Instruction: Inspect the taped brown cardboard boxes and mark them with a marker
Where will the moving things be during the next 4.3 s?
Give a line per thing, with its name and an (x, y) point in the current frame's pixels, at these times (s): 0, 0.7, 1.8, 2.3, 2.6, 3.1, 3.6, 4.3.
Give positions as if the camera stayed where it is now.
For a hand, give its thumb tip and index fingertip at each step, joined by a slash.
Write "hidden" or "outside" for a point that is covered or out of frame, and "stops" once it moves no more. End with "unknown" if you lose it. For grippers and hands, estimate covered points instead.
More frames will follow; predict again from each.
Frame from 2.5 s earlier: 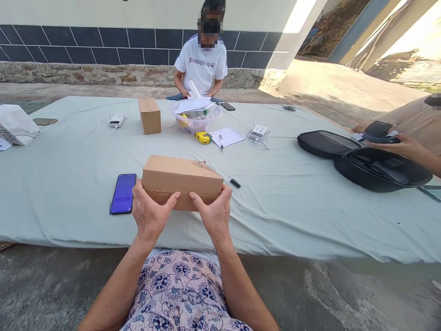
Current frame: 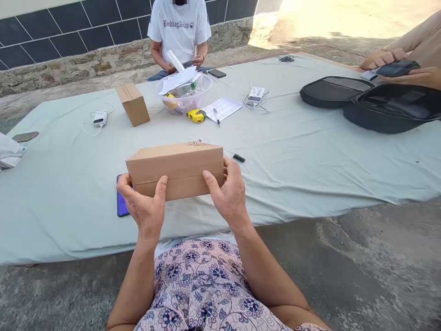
taped cardboard box with black scribbles: (176, 171) (177, 167) (184, 174) (176, 164) (176, 164) (165, 167) (188, 198) (192, 187)
left hand: (163, 178)/(132, 174) (164, 176)/(130, 164) (134, 175)/(144, 183) (145, 180)/(141, 183) (146, 187)/(133, 187) (133, 186)/(130, 184) (144, 181)/(148, 182) (155, 180)/(149, 170)
right hand: (205, 172)/(215, 159) (208, 175)/(220, 161) (194, 200)/(199, 180) (218, 184)/(214, 172) (202, 185)/(213, 177) (206, 190)/(207, 182) (227, 175)/(216, 176) (226, 174)/(220, 170)

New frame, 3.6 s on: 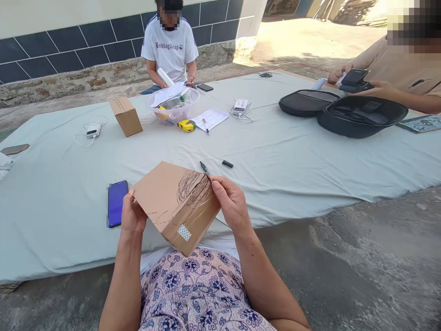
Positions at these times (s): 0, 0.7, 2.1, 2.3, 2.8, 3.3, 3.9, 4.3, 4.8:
taped cardboard box with black scribbles: (178, 204) (181, 193) (180, 181) (176, 177) (176, 194) (177, 200) (159, 184) (164, 172) (169, 182)
left hand: (135, 189)/(139, 190) (146, 188)/(141, 178) (177, 208)/(150, 186) (178, 206)/(146, 187) (159, 204)/(145, 186) (155, 199)/(154, 186) (138, 186)/(147, 181) (142, 171)/(156, 170) (143, 182)/(158, 178)
right hand: (213, 180)/(203, 181) (212, 179)/(207, 175) (198, 172)/(210, 150) (166, 196)/(212, 147) (204, 168)/(202, 162) (194, 167)/(204, 177) (191, 183)/(186, 178) (166, 209)/(191, 155) (195, 184)/(194, 167)

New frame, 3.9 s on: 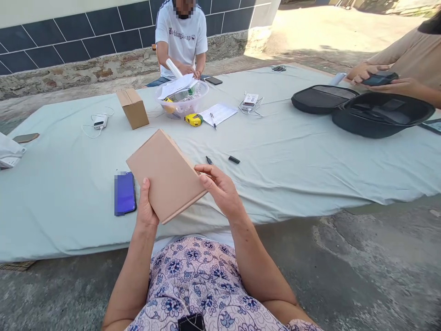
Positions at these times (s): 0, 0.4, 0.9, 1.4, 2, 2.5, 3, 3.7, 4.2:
taped cardboard box with black scribbles: (166, 176) (171, 164) (176, 174) (178, 174) (171, 179) (187, 199) (185, 189) (183, 188) (181, 155)
left hand: (145, 177)/(154, 173) (149, 162)/(163, 162) (150, 173)/(164, 171) (152, 176)/(167, 171) (154, 180)/(173, 174) (157, 186)/(167, 177) (163, 204)/(162, 169) (164, 201)/(162, 170) (168, 172)/(158, 139)
right hand: (199, 175)/(193, 170) (172, 200)/(200, 147) (203, 176)/(202, 160) (189, 187)/(194, 167) (193, 197)/(195, 176) (193, 186)/(204, 156) (195, 181)/(205, 154) (189, 172)/(198, 151) (186, 170)/(188, 157)

